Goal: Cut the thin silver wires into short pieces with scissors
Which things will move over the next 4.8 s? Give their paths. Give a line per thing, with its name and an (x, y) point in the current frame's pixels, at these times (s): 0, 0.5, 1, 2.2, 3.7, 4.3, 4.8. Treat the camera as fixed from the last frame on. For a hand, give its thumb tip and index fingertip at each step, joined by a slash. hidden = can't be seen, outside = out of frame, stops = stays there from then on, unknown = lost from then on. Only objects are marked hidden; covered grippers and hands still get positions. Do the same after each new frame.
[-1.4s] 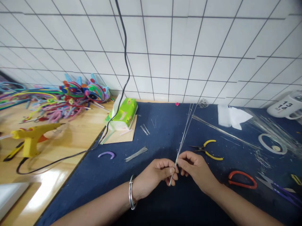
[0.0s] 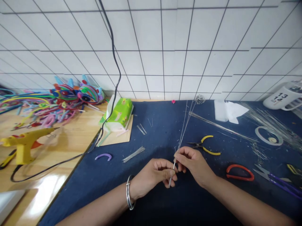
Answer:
bundle of long thin silver wires: (180, 143) (181, 142) (180, 142) (181, 142) (183, 142) (182, 142) (188, 143)
left hand: (176, 171)/(178, 173) (176, 173)/(176, 171) (174, 170)/(176, 170) (174, 167)/(174, 168) (169, 162)/(174, 169) (168, 171)/(171, 169) (167, 164)/(170, 165)
right hand: (178, 154)/(177, 158) (177, 155)/(176, 159) (178, 153)/(175, 158) (179, 153)/(177, 158) (176, 154)/(176, 157) (175, 156)/(175, 158) (170, 160)/(167, 163)

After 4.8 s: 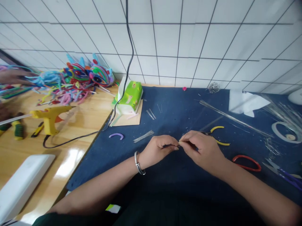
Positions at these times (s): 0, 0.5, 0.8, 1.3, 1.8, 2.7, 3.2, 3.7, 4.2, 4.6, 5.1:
bundle of long thin silver wires: (202, 130) (197, 124) (200, 124) (196, 130) (194, 130) (203, 130) (200, 126) (201, 126) (202, 125) (200, 125) (199, 127)
bunch of short silver wire pieces: (143, 136) (143, 136) (143, 136) (143, 136) (143, 136) (143, 136) (143, 136) (147, 133) (148, 132) (146, 129) (152, 128)
left hand: (178, 147)/(181, 149) (177, 147)/(180, 147) (180, 150)/(183, 149) (182, 155)/(182, 155) (182, 154)/(182, 153) (169, 146)/(170, 149) (139, 132)/(138, 134) (145, 136)/(143, 132) (143, 133)/(143, 134) (144, 121)/(145, 122) (148, 127)/(148, 129)
right hand: (183, 143)/(180, 146) (180, 140)/(178, 143) (187, 140)/(185, 142) (189, 140)/(185, 145) (189, 139)/(184, 144) (196, 135)/(194, 138) (188, 139)/(186, 143) stops

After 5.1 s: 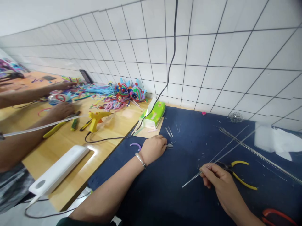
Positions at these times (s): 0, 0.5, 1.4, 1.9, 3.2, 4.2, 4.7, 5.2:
bunch of short silver wire pieces: (168, 146) (169, 147) (163, 139) (158, 146) (163, 146) (160, 147) (157, 148) (157, 148)
left hand: (166, 145)/(165, 147) (165, 150)/(165, 147) (161, 143)/(161, 143) (157, 144)/(156, 145) (160, 147)/(161, 148) (163, 141)/(170, 144) (155, 144)/(158, 142) (147, 150)/(148, 151)

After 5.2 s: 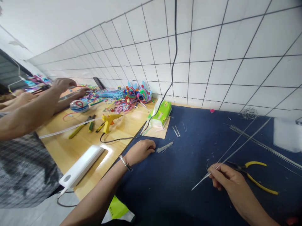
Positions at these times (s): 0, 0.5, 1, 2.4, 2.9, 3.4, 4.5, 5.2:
left hand: (155, 150)/(155, 150) (155, 150)/(159, 152) (157, 152)/(162, 156) (163, 152)/(179, 143) (163, 152)/(177, 144) (166, 141)/(167, 139) (167, 144)/(165, 146) (162, 141)/(164, 142)

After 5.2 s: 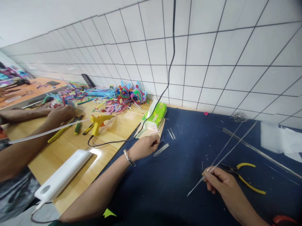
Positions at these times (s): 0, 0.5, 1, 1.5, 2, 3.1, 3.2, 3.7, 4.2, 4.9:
bundle of long thin silver wires: (222, 156) (222, 156) (228, 159) (228, 155) (225, 154) (210, 121) (209, 122) (204, 123) (220, 154) (216, 157)
left hand: (157, 144)/(159, 146) (159, 145)/(161, 143) (199, 175)/(199, 176) (205, 186)/(205, 186) (205, 187)/(207, 186) (191, 156)/(191, 158) (191, 156)/(191, 159) (195, 160)/(194, 161) (205, 190)/(202, 186) (204, 191)/(202, 185)
right hand: (206, 171)/(203, 178) (205, 171)/(204, 178) (212, 172)/(209, 177) (215, 172)/(212, 175) (210, 175)/(209, 180) (204, 180)/(199, 181) (205, 180)/(199, 180) (206, 178)/(200, 178) (211, 175)/(206, 169) (262, 197)/(250, 188)

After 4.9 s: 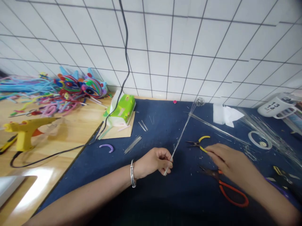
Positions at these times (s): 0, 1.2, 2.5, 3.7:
bundle of long thin silver wires: (181, 136) (181, 135) (184, 139) (181, 142)
red-handled scissors: (226, 187) (216, 181) (198, 169) (192, 166)
left hand: (173, 166)/(172, 162) (173, 164)/(174, 159) stops
right hand: (210, 155)/(204, 152) (205, 183)/(198, 171) (184, 168)/(184, 171) (189, 176)/(180, 173)

